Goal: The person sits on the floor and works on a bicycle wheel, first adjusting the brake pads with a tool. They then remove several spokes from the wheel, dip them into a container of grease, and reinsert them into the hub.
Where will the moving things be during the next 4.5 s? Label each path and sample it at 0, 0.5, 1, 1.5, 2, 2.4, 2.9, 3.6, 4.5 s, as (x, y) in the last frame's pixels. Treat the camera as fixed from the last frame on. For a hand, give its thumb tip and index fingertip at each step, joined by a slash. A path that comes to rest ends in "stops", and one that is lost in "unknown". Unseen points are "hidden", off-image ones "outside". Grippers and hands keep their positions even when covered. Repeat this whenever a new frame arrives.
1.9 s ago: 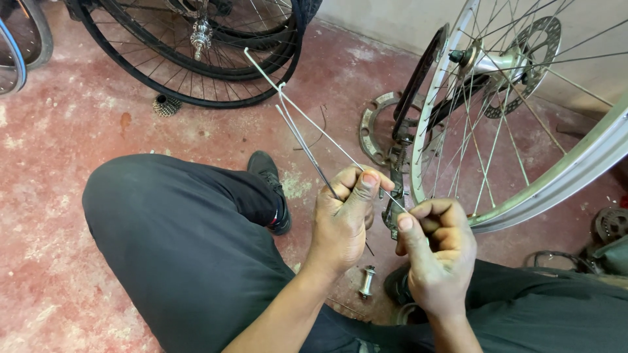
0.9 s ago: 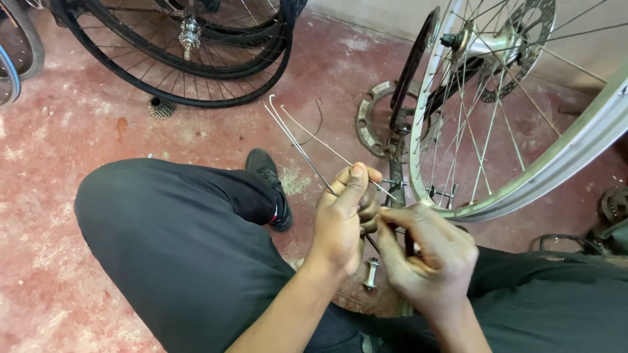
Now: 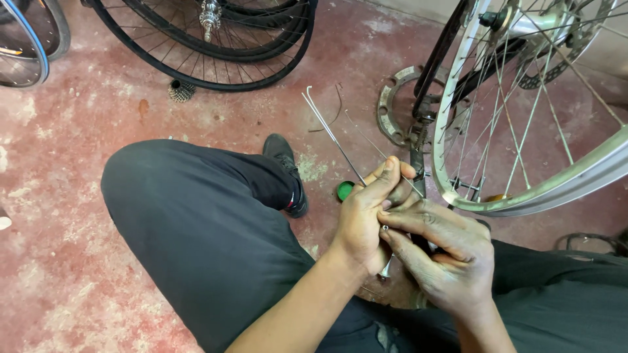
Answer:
bunch of metal spokes: (353, 169) (349, 166) (336, 165) (349, 158) (357, 154) (372, 153) (352, 155) (341, 158) (345, 161)
small metal spoke nipple: (385, 228) (386, 234) (392, 219) (419, 200) (421, 203) (421, 207) (421, 204) (419, 199) hidden
small metal spoke wrench: (430, 243) (431, 240) (425, 236) (454, 235) (459, 236) (454, 237) (443, 234) (428, 234) hidden
left hand: (390, 162)/(408, 174) (386, 160)/(408, 175) (369, 158)/(390, 170) (389, 165)/(405, 180) (398, 169)/(411, 184) (408, 176)/(413, 192) (394, 169)/(410, 182) (383, 166)/(402, 182) (392, 171)/(411, 187)
right hand: (386, 240)/(381, 219) (388, 241)/(384, 222) (394, 232)/(391, 216) (417, 212)/(424, 206) (421, 213)/(427, 206) (422, 215)/(428, 209) (417, 215)/(415, 206) (435, 197)/(395, 198) (437, 194)/(418, 221)

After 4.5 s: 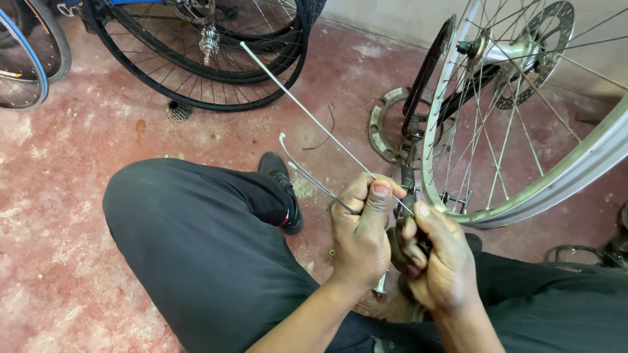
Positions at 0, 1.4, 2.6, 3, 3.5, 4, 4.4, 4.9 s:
bunch of metal spokes: (339, 176) (315, 172) (298, 171) (332, 176) (347, 182) (355, 186) (355, 188) (349, 188)
small metal spoke wrench: hidden (431, 241) hidden (423, 230) (430, 237) hidden hidden hidden
left hand: (382, 185)/(400, 200) (339, 163)/(357, 174) (319, 146)/(339, 155) (347, 157)/(361, 168) (368, 169)/(376, 191) (382, 180)/(393, 198) (377, 180)/(386, 196) (371, 178)/(382, 192)
right hand: (425, 206)/(409, 232) (401, 215)/(406, 210) (390, 200)/(384, 197) (391, 218)/(397, 211) (388, 220)/(397, 196) (396, 214)/(401, 203) (398, 220)/(400, 206) (407, 212)/(407, 203)

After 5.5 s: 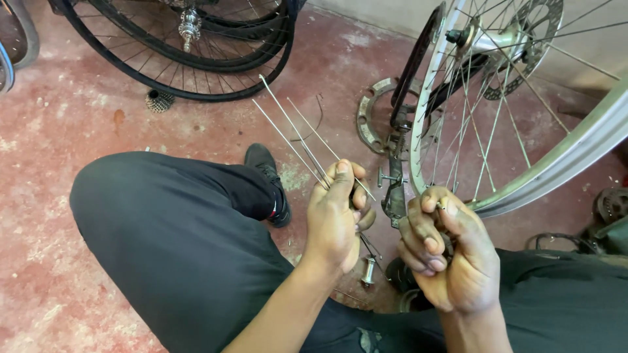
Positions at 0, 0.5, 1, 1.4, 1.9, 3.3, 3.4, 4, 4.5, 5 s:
bunch of metal spokes: (322, 171) (323, 170) (316, 165) (316, 164) (319, 166) (324, 167) (324, 167) (304, 162) stops
small metal spoke nipple: (440, 205) (439, 207) (410, 198) (399, 200) (400, 202) (405, 208) (404, 207) hidden hidden hidden
small metal spoke wrench: hidden hidden (441, 237) (429, 235) hidden hidden (410, 233) (404, 242) (408, 238) (417, 235)
left hand: (341, 164)/(358, 174) (345, 166)/(362, 173) (348, 166)/(360, 167) (352, 168)/(365, 172) (360, 173)/(372, 178) (366, 176)/(378, 182) (364, 175)/(376, 181) (337, 161)/(348, 166) (331, 154)/(342, 161) (331, 155)/(341, 160)
right hand: (448, 205)/(430, 206) (451, 204)/(431, 211) (416, 207)/(420, 199) (401, 210)/(406, 202) (410, 201)/(398, 210) (422, 201)/(392, 221) (423, 206)/(394, 209) (402, 204)/(398, 232) (405, 203)/(388, 220) (401, 207)/(391, 217)

